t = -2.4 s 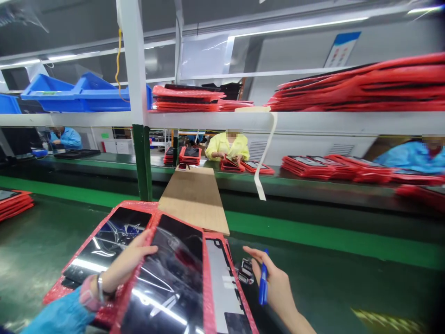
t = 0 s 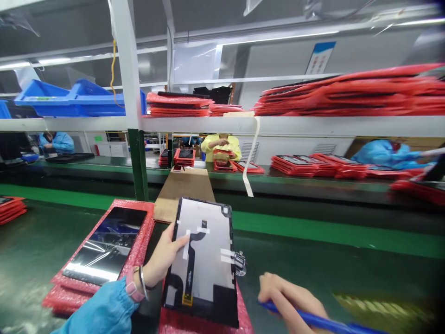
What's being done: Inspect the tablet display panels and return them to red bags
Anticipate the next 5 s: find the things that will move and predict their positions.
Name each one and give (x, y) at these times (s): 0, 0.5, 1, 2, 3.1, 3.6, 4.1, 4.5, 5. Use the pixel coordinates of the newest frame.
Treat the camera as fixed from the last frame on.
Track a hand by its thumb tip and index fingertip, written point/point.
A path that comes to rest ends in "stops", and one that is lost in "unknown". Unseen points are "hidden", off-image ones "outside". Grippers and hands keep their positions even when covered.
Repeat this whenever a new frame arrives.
black tablet display panel: (202, 260) (209, 242) (207, 208) (202, 191) (195, 190) (188, 188) (186, 185) (196, 177) (202, 161)
blue pen: (320, 322) (316, 282) (313, 247) (277, 241) (278, 235) (275, 230) (266, 229) (280, 226) (277, 242)
left hand: (192, 239)/(189, 223) (179, 213)/(172, 199) (184, 196)/(175, 182) (188, 195)/(183, 181) (185, 192)/(184, 183) (188, 201)/(183, 183) (188, 198)/(189, 190) (202, 216)/(221, 215) (199, 215)/(208, 217)

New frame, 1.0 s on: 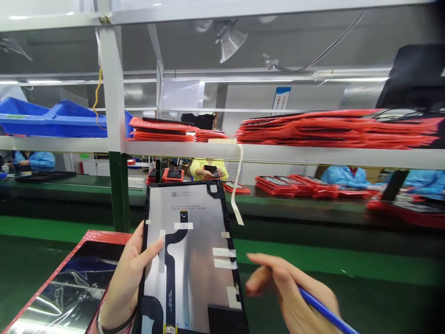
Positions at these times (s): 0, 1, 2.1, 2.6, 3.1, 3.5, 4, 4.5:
black tablet display panel: (191, 263) (181, 247) (173, 246) (164, 239) (163, 232) (170, 234) (174, 221) (181, 236)
blue pen: (323, 311) (279, 299) (280, 292) (274, 281) (264, 279) (280, 276) (280, 301) (283, 313)
clear protective film: hidden hidden hidden hidden hidden (209, 256) (213, 248) (182, 224)
left hand: (165, 235)/(157, 214) (171, 233)/(167, 213) (169, 227)/(168, 214) (172, 240)/(167, 215) (172, 235)/(173, 223) (188, 260)/(211, 258) (184, 261)/(194, 265) (154, 228)/(153, 223)
right hand: (270, 269)/(248, 264) (221, 250)/(222, 266) (220, 266)/(221, 241) (232, 245)/(219, 239) (234, 247)/(229, 244) (257, 250)/(226, 244) (250, 273)/(247, 265) (264, 281)/(227, 267)

